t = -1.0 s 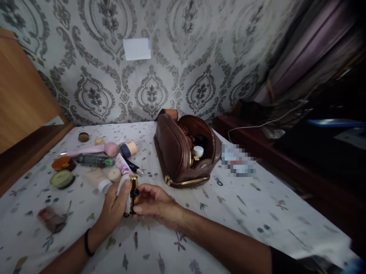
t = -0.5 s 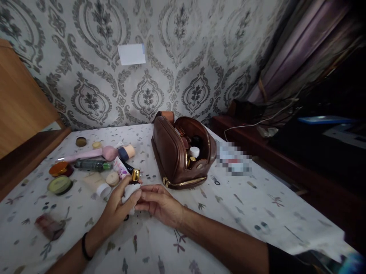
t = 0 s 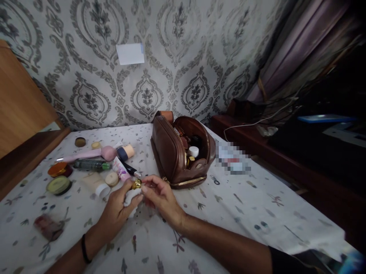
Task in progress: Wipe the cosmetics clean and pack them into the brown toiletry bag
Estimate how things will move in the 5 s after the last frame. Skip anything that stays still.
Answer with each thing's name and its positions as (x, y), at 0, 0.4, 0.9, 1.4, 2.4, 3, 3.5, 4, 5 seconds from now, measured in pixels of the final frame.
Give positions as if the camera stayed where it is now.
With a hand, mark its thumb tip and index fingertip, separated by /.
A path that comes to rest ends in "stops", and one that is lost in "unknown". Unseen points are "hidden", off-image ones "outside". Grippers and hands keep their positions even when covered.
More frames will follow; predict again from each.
gold cosmetic bottle with black collar: (137, 185) (138, 194) (134, 193) (217, 164) hidden (204, 147) (203, 145) (195, 153) (195, 162)
white wipe: (132, 198) (128, 196) (121, 201) (183, 185) hidden hidden (194, 186) (193, 187) (188, 180)
left hand: (139, 190)/(138, 193) (136, 185)/(137, 196) (131, 176)/(132, 183) (177, 181)/(192, 167) unknown
right hand: (142, 187)/(140, 184) (139, 189)/(137, 188) (145, 183)/(140, 181) (234, 156)/(222, 153) unknown

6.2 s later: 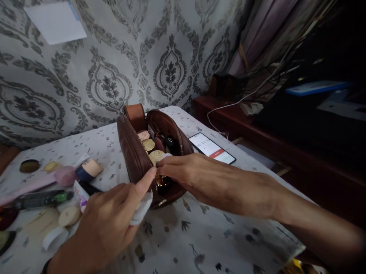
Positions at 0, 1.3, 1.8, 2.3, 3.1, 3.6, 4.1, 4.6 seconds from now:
gold cosmetic bottle with black collar: (161, 182) (165, 183) (169, 177) (165, 175) (168, 174) stops
white wipe: (142, 209) (118, 249) outside hidden (91, 173) (93, 172) (94, 172) (88, 172)
left hand: (135, 197)/(153, 171) (116, 238)/(134, 210) unknown
right hand: (176, 179)/(164, 190) (165, 179)/(172, 190) (164, 183)/(163, 189) (157, 181)/(155, 186) (81, 253)/(105, 254) stops

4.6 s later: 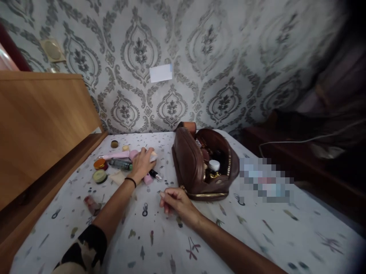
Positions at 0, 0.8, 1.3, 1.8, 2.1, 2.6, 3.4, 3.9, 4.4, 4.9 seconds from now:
white wipe: (153, 157) (155, 185) (157, 190) (147, 187) (146, 184) (154, 192) (147, 199) (146, 196) (154, 191) (155, 209)
peach jar with navy lid: (152, 155) (166, 183) (164, 188) (160, 194) (159, 197) (160, 201) (151, 215) (157, 198) (165, 195) (167, 192)
left hand: (154, 160)/(155, 152) (161, 185)/(155, 176) (164, 191)/(163, 180) (152, 175)/(153, 176) (152, 178)/(154, 176) (160, 186)/(165, 180) (157, 182)/(160, 179) (152, 169)/(160, 181) (157, 185)/(159, 172) (158, 178)/(164, 182)
right hand: (159, 192)/(161, 206) (167, 192)/(161, 178) (158, 200)/(162, 179) (155, 208)/(159, 188) (154, 212)/(158, 190) (155, 211)/(155, 192) (153, 223)/(146, 204) (154, 212)/(160, 188) (163, 203)/(165, 184) (159, 200)/(167, 180)

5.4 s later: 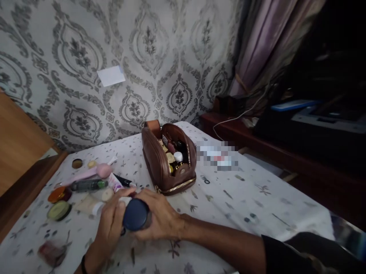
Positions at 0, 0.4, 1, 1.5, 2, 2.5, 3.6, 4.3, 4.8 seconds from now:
white wipe: (124, 204) (125, 226) (118, 197) (112, 174) (122, 187) (121, 199) (130, 212) (127, 202) (124, 202)
peach jar with navy lid: (135, 214) (135, 206) (140, 188) (129, 179) (133, 188) (132, 189) (137, 204) (134, 194) (132, 193)
left hand: (124, 202)/(136, 192) (119, 190)/(133, 192) unknown
right hand: (129, 235)/(128, 202) (128, 230)/(129, 192) (141, 209)/(136, 171) (125, 196)/(133, 164) (129, 194)/(135, 183) (127, 199)/(132, 184) (131, 215)/(128, 195) (126, 200)/(128, 191) (129, 197)/(130, 186)

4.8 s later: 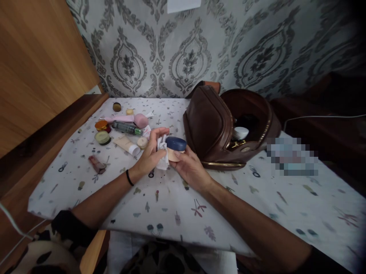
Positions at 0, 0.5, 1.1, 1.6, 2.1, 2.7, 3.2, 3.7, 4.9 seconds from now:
white wipe: (162, 153) (168, 150) (172, 154) (163, 151) (168, 155) (164, 153) (170, 156) (160, 154) (167, 156)
peach jar with navy lid: (176, 148) (180, 144) (177, 145) (172, 148) (172, 145) (172, 148) (172, 148) (169, 153) (174, 150)
left hand: (166, 150)/(167, 131) (171, 141)/(172, 140) (177, 148)/(182, 132) (165, 136)/(169, 134) (175, 147)/(175, 134) (166, 137)/(171, 133) (175, 148)/(176, 137) (161, 132)/(167, 134) (179, 152)/(173, 133)
right hand: (174, 150)/(172, 141) (179, 143)/(174, 138) (178, 144)/(169, 142) (170, 152)/(164, 146) (176, 147)/(173, 148) (172, 150)/(169, 148) (175, 147)/(170, 148) (172, 150)/(169, 148) (176, 145)/(172, 147)

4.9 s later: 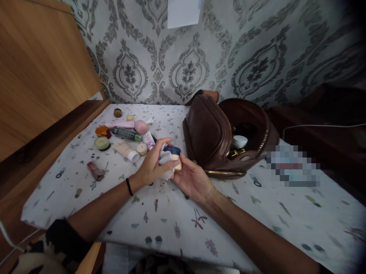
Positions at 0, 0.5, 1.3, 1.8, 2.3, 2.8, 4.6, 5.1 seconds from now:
white wipe: (166, 164) (165, 165) (170, 170) (166, 167) (168, 168) (172, 169) hidden (176, 170)
peach jar with navy lid: (174, 158) (176, 165) (178, 165) (179, 166) (179, 165) (178, 163) (215, 103) (215, 103)
left hand: (178, 160)/(172, 141) (171, 152)/(174, 148) (181, 163)/(178, 148) (172, 153)/(173, 146) (175, 158)/(178, 150) (184, 171)/(178, 147) unknown
right hand: (176, 153)/(171, 154) (177, 155)/(168, 160) (181, 150)/(173, 157) (182, 147)/(169, 157) (180, 148)/(172, 155) (181, 147)/(169, 156) (214, 111)/(212, 107) (218, 109)/(216, 103)

